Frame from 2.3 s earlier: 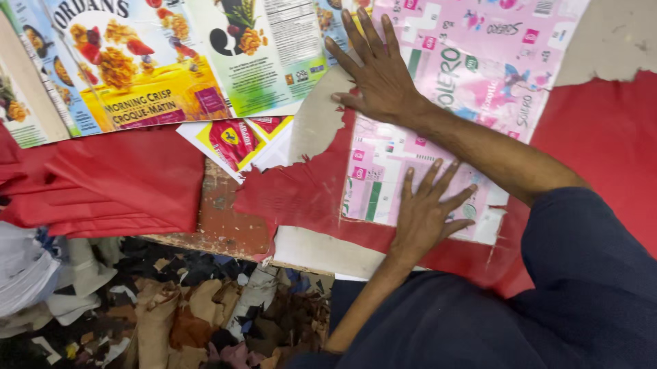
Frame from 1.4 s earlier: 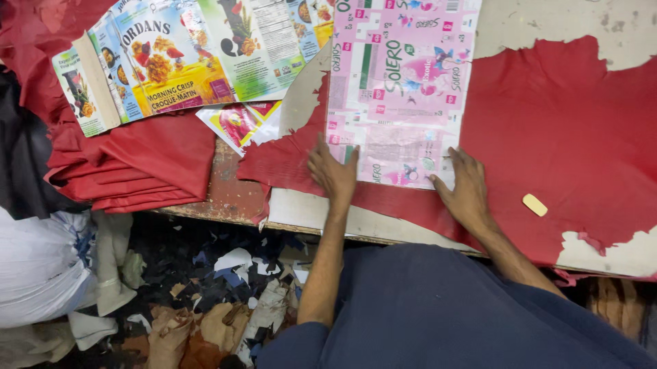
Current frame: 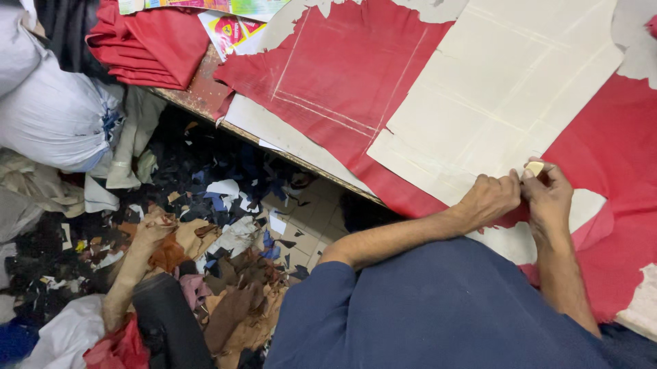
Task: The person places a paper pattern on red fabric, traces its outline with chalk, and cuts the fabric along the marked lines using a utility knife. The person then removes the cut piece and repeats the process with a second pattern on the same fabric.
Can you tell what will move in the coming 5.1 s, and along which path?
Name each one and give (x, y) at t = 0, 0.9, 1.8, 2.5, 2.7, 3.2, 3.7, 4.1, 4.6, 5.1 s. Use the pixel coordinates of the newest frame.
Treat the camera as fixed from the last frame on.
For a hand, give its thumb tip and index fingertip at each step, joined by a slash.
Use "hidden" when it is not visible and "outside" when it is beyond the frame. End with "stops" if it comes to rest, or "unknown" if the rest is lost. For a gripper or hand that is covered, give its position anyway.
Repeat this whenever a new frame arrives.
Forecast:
cardboard pattern, pink print with cream back: (508, 87) (495, 76) (496, 86) (496, 80) (496, 80) (491, 96) (486, 105) (481, 109) (480, 115) (477, 117)
yellow tailor's chalk: (534, 168) (540, 127) (549, 120) (547, 118) (543, 115) (541, 121) (479, 162) (492, 152) hidden hidden
left hand: (507, 185)/(512, 170) (469, 145)/(441, 106) (460, 141)/(439, 106) (452, 146)/(420, 106) (457, 150)/(422, 105) (458, 152)/(425, 105) (455, 151)/(423, 105) (456, 151)/(423, 106) (457, 151)/(423, 100) (456, 147)/(440, 86)
right hand: (526, 171)/(530, 163) (539, 138)/(544, 135) (551, 132)/(555, 128) (548, 129)/(554, 125) (545, 126)/(548, 122) (543, 130)/(547, 124) (483, 164)/(484, 154) (492, 160)/(495, 145) (469, 175)/(460, 158) (400, 153)/(400, 147)

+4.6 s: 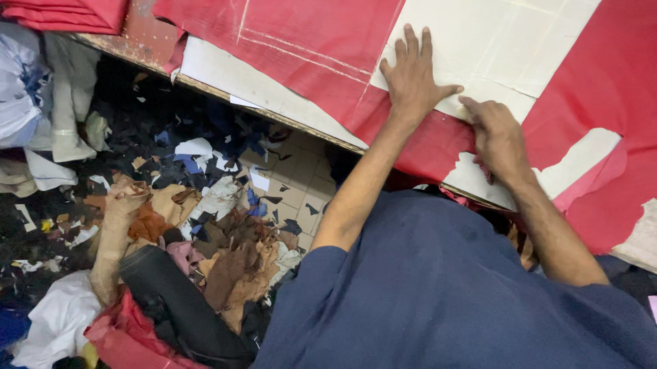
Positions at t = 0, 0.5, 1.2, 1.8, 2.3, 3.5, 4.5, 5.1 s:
cardboard pattern, pink print with cream back: (491, 43) (485, 46) (482, 43) (484, 32) (489, 14) (493, 2) outside outside
yellow tailor's chalk: hidden hidden hidden (541, 133) (516, 138) (517, 141) (576, 54) (518, 141)
left hand: (460, 90)/(422, 27) (458, 86)/(442, 6) (454, 92)/(435, 5) (456, 94)/(470, 29) (461, 102)/(473, 39) (481, 113)/(489, 54) (483, 109)/(494, 60) (485, 107)/(494, 57)
right hand: (476, 119)/(467, 100) (397, 98)/(396, 90) (449, 126)/(440, 111) (534, 139)/(555, 122) (509, 141)/(528, 126) (509, 145)/(531, 129) (565, 62)/(593, 42) (514, 141)/(530, 129)

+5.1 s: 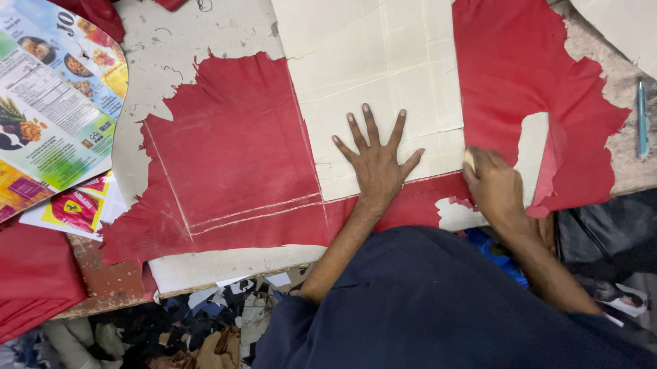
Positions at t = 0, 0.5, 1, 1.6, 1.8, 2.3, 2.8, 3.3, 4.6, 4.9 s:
cardboard pattern, pink print with cream back: (372, 72) (365, 58) (369, 63) (374, 64) (374, 62) (377, 64) (377, 65) (373, 67) (375, 58) (376, 60)
yellow tailor's chalk: (469, 160) (469, 46) (458, 48) (444, 54) (381, 84) (302, 100) (335, 92) (406, 71) (449, 141) (444, 141)
left hand: (423, 150)/(401, 112) (423, 150)/(402, 113) (424, 151)/(403, 114) (425, 151)/(404, 113) (424, 151)/(403, 113) (426, 155)/(399, 115) (424, 154)/(402, 126) (425, 155)/(403, 116) (424, 149)/(404, 109) (424, 146)/(403, 107)
right hand: (466, 161)/(471, 146) (479, 45)/(476, 42) (475, 44)/(464, 45) (460, 51)/(451, 46) (392, 84)/(387, 75) (312, 104)/(307, 96) (352, 93)/(340, 86) (425, 68)/(414, 65) (455, 145)/(458, 136) (450, 145)/(453, 135)

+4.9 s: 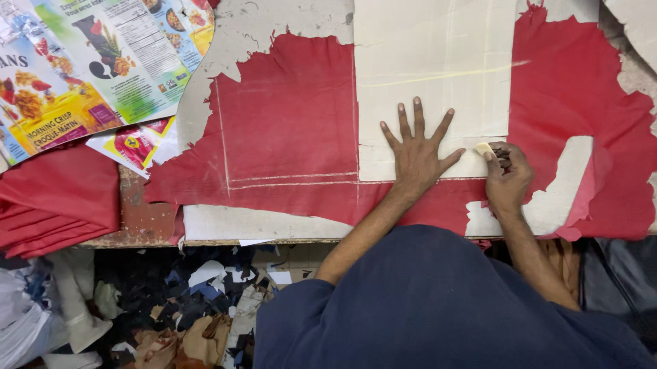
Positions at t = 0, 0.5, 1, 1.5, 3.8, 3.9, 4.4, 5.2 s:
cardboard pattern, pink print with cream back: (433, 64) (435, 68) (431, 62) (429, 63) (418, 63) (429, 59) (461, 72) (603, 51)
yellow tailor's chalk: (483, 150) (484, 147) (365, 84) (353, 84) hidden (414, 21) (497, 144) outside
left hand: (463, 152)/(450, 111) (415, 126)/(386, 98) (412, 128)/(366, 98) (418, 129)/(368, 101) (416, 127)/(368, 98) (415, 125)/(368, 96) (393, 104)/(356, 82) (500, 126)/(469, 102)
right hand: (489, 154)/(494, 145) (490, 150)/(494, 144) (372, 84)/(370, 75) (359, 86)/(360, 79) unknown

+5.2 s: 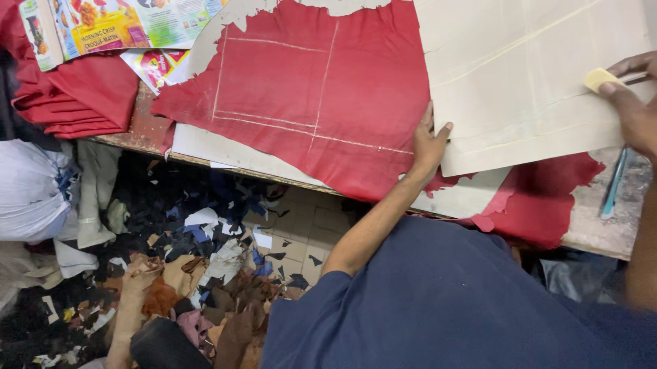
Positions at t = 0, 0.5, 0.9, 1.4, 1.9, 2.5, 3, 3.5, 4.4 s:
cardboard pattern, pink print with cream back: (534, 62) (555, 47) (639, 80) outside stops
yellow tailor's chalk: (602, 81) (613, 92) (621, 99) (630, 108) (594, 115) stops
left hand: (452, 121)/(433, 96) (486, 97)/(462, 66) (414, 138)/(411, 116) (256, 133)/(229, 141) (247, 137)/(233, 141) stops

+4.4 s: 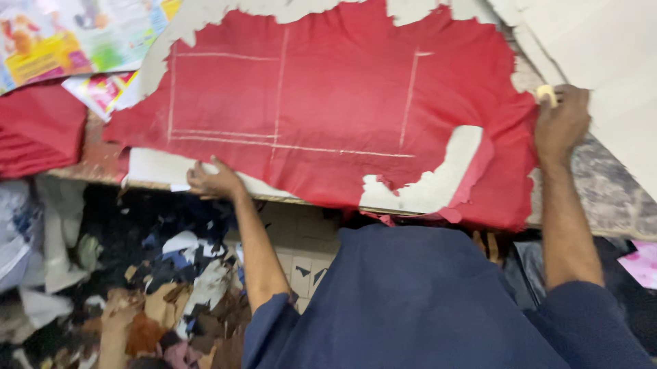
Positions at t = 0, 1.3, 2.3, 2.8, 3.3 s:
teal utility knife: (574, 164) (574, 164) (574, 164) (502, 144) (430, 123)
left hand: (212, 153)/(196, 158) (212, 154)/(198, 158) (210, 151)/(193, 156) (212, 153)/(193, 156) (184, 137)/(154, 149)
right hand: (548, 101)/(556, 94) (546, 98)/(554, 91) (593, 199)/(597, 194) (607, 191)/(617, 190) (436, 139)/(439, 120)

